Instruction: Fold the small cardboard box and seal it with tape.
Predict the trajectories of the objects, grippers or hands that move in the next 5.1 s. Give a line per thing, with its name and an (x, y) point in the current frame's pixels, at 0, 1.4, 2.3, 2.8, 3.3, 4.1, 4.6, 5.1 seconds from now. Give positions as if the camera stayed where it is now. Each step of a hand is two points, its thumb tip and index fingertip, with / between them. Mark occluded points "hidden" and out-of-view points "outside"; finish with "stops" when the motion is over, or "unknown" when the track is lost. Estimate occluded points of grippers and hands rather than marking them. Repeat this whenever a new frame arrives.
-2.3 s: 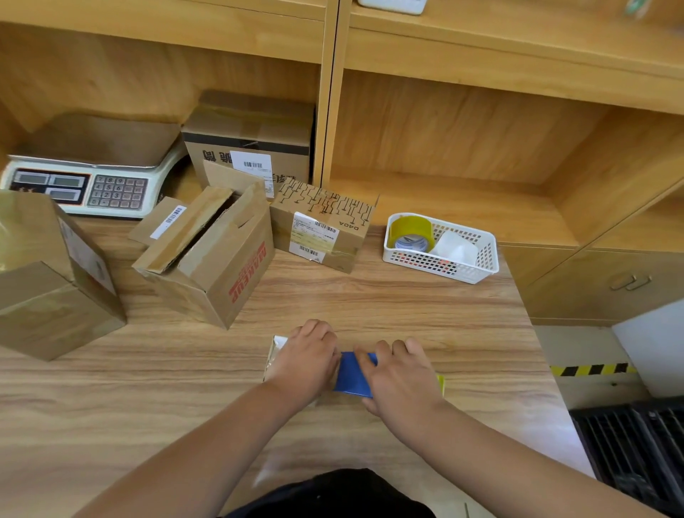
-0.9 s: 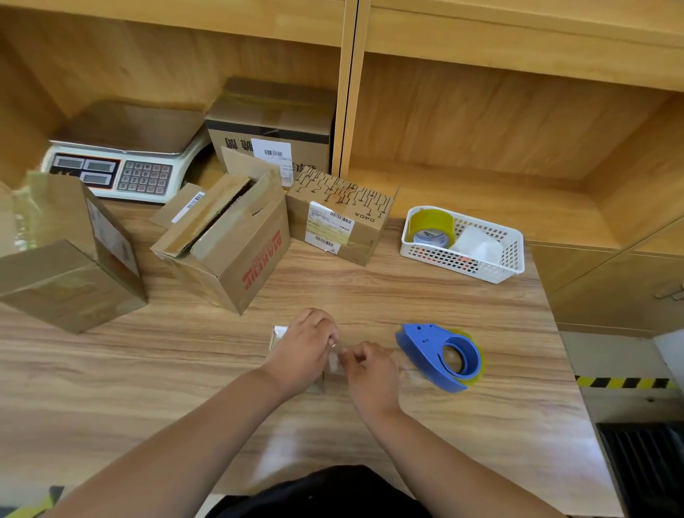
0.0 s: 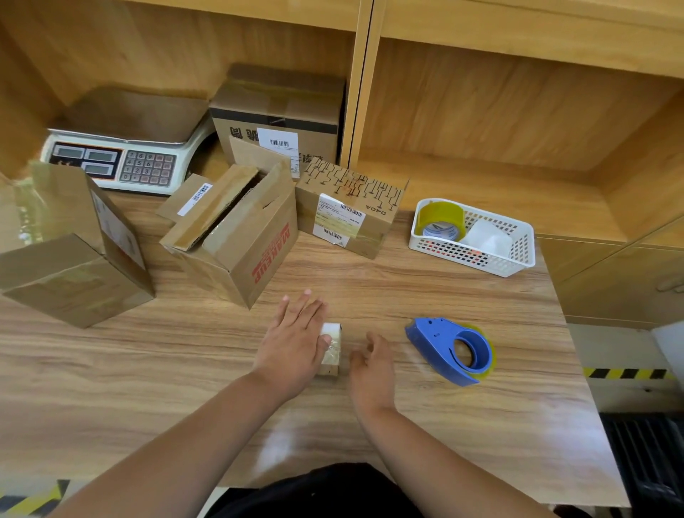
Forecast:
small taped cardboard box with white label: (315, 349) (321, 344) (317, 343) (319, 344) (323, 336) (321, 341) stops
left hand: (324, 330)/(313, 312) (325, 359)/(317, 293) (320, 301)/(316, 315) (319, 301)/(314, 296) (315, 323)/(311, 306) (323, 360)/(319, 288) (318, 312)/(320, 294) (311, 314)/(310, 294)
right hand: (355, 350)/(364, 334) (315, 353)/(335, 312) (308, 341)/(336, 322) (338, 303)/(342, 317) (341, 326)/(332, 317) (316, 347)/(338, 300) (326, 309)/(337, 305) (311, 338)/(338, 302)

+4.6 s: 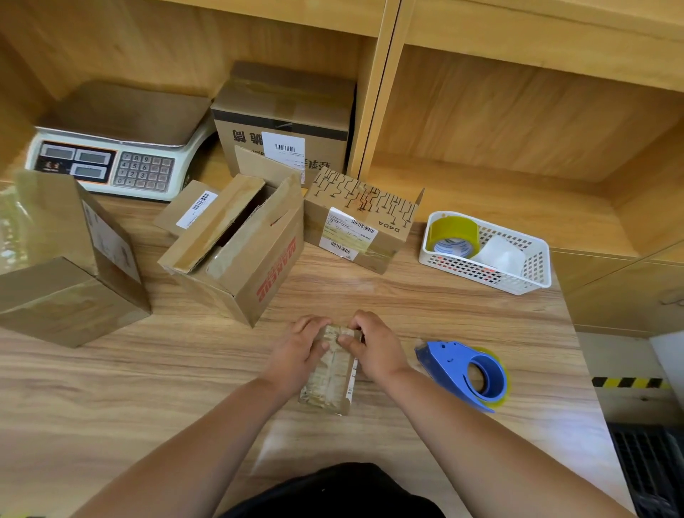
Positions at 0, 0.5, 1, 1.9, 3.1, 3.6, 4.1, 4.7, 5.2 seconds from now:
small taped cardboard box with white label: (331, 370) (331, 371) (332, 369) (336, 371) (334, 387) (332, 397) (333, 397) (335, 385) (334, 370)
left hand: (328, 339)/(330, 318) (320, 340)/(318, 316) (338, 383)/(312, 331) (333, 378)/(314, 335) (337, 396)/(336, 347) (331, 354)/(331, 367) (329, 354)/(330, 361) (323, 358)/(323, 349) (318, 388)/(315, 354)
right hand: (336, 335)/(348, 331) (320, 367)/(349, 326) (325, 341)/(337, 329) (336, 355)/(342, 327) (325, 399)/(341, 350) (339, 361)/(342, 370) (348, 355)/(343, 366) (349, 381)/(356, 355) (323, 398)/(352, 360)

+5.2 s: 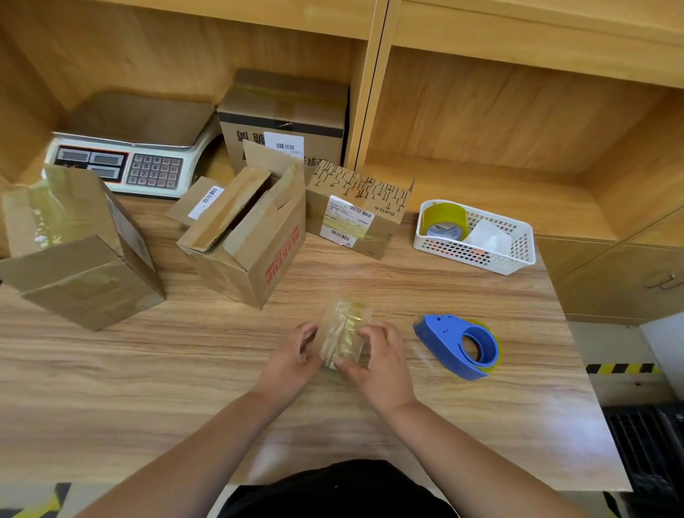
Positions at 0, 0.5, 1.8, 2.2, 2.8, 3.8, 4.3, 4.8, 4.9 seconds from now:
small taped cardboard box with white label: (340, 335) (339, 336) (338, 337) (337, 335) (335, 333) (342, 331) (341, 331) (330, 339) (323, 342)
left hand: (326, 352)/(322, 322) (329, 352)/(328, 321) (313, 317)/(302, 322) (334, 328)/(307, 321) (305, 327)/(304, 327) (333, 336)/(327, 306) (327, 337)/(332, 311) (291, 338)/(305, 329) (284, 337)/(296, 327)
right hand: (331, 356)/(356, 327) (338, 328)/(357, 305) (363, 310)/(359, 327) (345, 324)/(361, 328) (358, 322)/(365, 305) (337, 335)/(356, 308) (356, 312)/(357, 324) (327, 353)/(327, 344) (340, 342)/(340, 333)

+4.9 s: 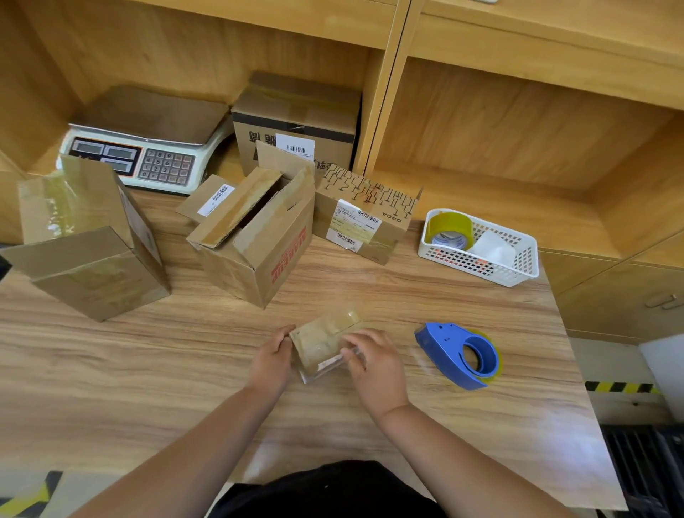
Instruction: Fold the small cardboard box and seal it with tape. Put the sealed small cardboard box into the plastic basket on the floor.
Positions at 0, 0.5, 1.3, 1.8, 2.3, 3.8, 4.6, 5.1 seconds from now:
small taped cardboard box with white label: (326, 344) (322, 340) (315, 337) (283, 374) (81, 451) outside outside outside
left hand: (287, 337)/(300, 328) (301, 336)/(295, 352) (295, 364)/(287, 327) (239, 387)/(253, 374) outside/(20, 473) outside outside outside
right hand: (343, 345)/(343, 336) (355, 325)/(347, 341) (362, 326)/(348, 342) (326, 363)/(314, 374) (137, 436)/(137, 427) outside outside outside

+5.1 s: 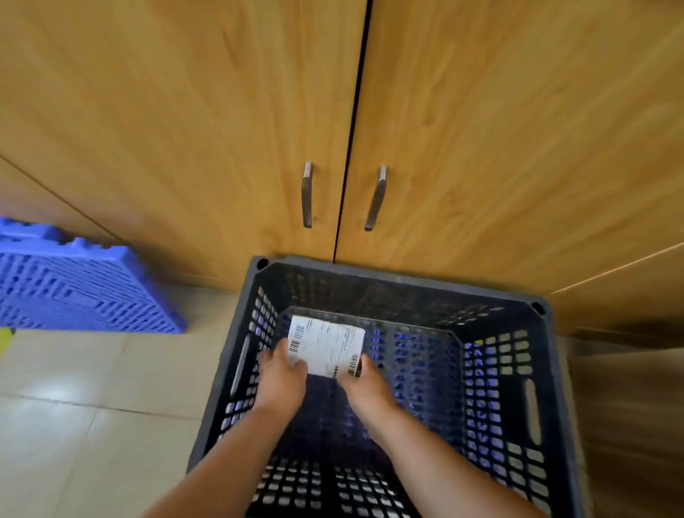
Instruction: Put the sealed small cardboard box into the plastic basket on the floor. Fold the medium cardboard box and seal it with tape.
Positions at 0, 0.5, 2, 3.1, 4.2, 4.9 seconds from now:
small taped cardboard box with white label: (325, 346) (309, 325) stops
left hand: (292, 365)/(292, 347) (285, 348)/(286, 329) unknown
right hand: (338, 371)/(339, 354) (318, 357)/(320, 331) unknown

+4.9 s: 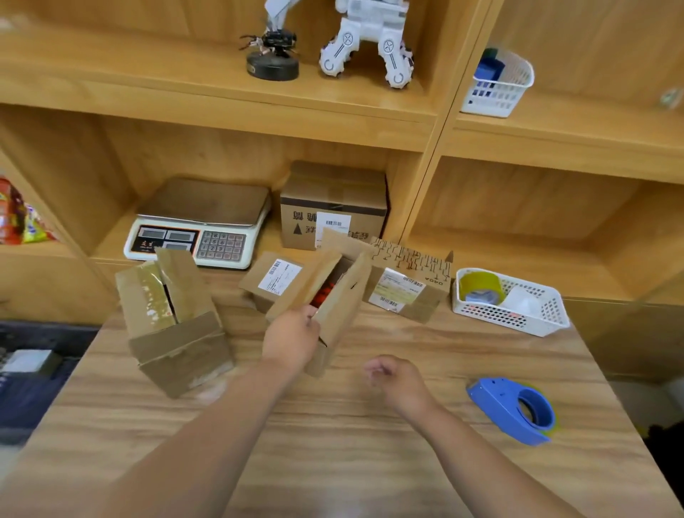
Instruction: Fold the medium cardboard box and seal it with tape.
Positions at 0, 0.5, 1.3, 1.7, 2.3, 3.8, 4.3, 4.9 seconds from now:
medium cardboard box with red lettering: (324, 304) (340, 369) (342, 378) (342, 380) (334, 366) (336, 380) (332, 379) (331, 377)
left hand: (309, 322)/(321, 319) (281, 366)/(295, 368) (298, 423)/(303, 370) (326, 384)/(316, 320) (311, 292)/(306, 301) (310, 339)/(313, 340) (302, 355)/(308, 342) (294, 360)/(308, 354)
right hand: (372, 375)/(362, 371) (421, 377)/(407, 377) (393, 362)/(396, 350) (398, 357)/(403, 332) (397, 345)/(390, 329) (392, 353)/(377, 343) (375, 353)/(377, 338) (368, 369)/(368, 345)

